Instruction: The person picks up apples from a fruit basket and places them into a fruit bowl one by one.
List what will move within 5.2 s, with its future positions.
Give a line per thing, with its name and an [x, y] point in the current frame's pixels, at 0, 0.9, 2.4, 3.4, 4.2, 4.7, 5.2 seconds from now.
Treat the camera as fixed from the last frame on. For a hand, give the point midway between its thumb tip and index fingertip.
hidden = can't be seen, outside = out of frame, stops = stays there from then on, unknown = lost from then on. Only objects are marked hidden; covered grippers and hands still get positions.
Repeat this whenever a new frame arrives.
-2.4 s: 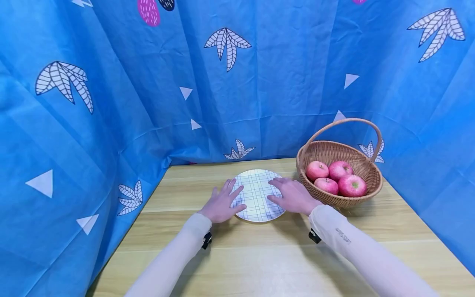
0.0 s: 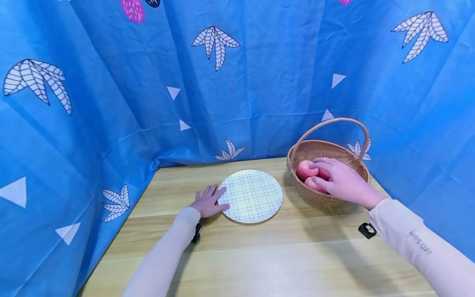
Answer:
right hand: [308, 173] [313, 159] [323, 144] [327, 149] [327, 160] [326, 164] [324, 166]

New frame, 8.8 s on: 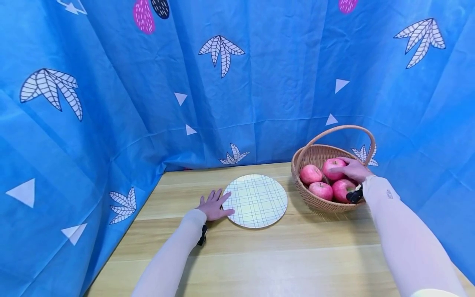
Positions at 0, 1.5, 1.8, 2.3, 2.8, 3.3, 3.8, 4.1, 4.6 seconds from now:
pink-red apple: [335, 169] [335, 161] [334, 162] [335, 163] [336, 164] [336, 164] [329, 167] [324, 168] [310, 173]
right hand: [328, 165] [331, 157] [331, 157] [332, 158] [334, 159] [333, 158] [325, 161] [320, 164] [305, 170]

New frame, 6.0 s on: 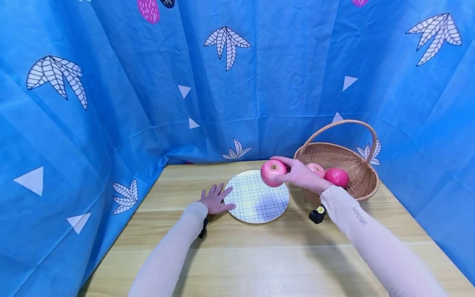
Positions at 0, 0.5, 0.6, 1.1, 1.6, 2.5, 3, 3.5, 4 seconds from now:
pink-red apple: [274, 173] [262, 172] [261, 173] [257, 175] [253, 175] [246, 181] stops
right hand: [267, 169] [256, 169] [255, 169] [253, 171] [249, 172] [241, 176] stops

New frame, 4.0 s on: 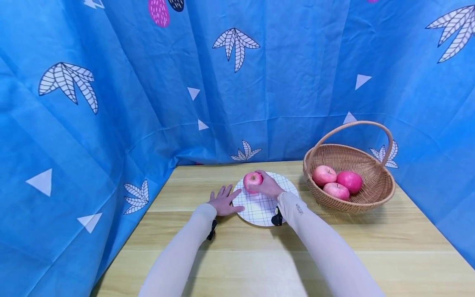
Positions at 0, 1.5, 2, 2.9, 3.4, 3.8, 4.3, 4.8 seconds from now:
right hand: [249, 179] [255, 178] [263, 180] [277, 184] [292, 182] [308, 178] [324, 170] [332, 167]

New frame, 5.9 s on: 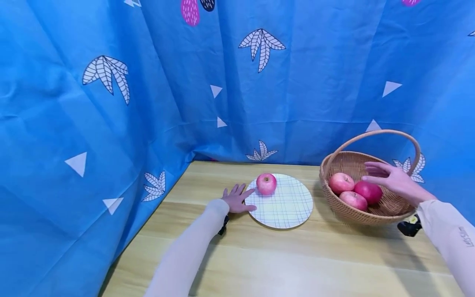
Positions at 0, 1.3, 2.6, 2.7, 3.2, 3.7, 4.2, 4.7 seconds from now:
right hand: [362, 170] [363, 172] [367, 165] [367, 166] [367, 169] [363, 173] [362, 179] [361, 181]

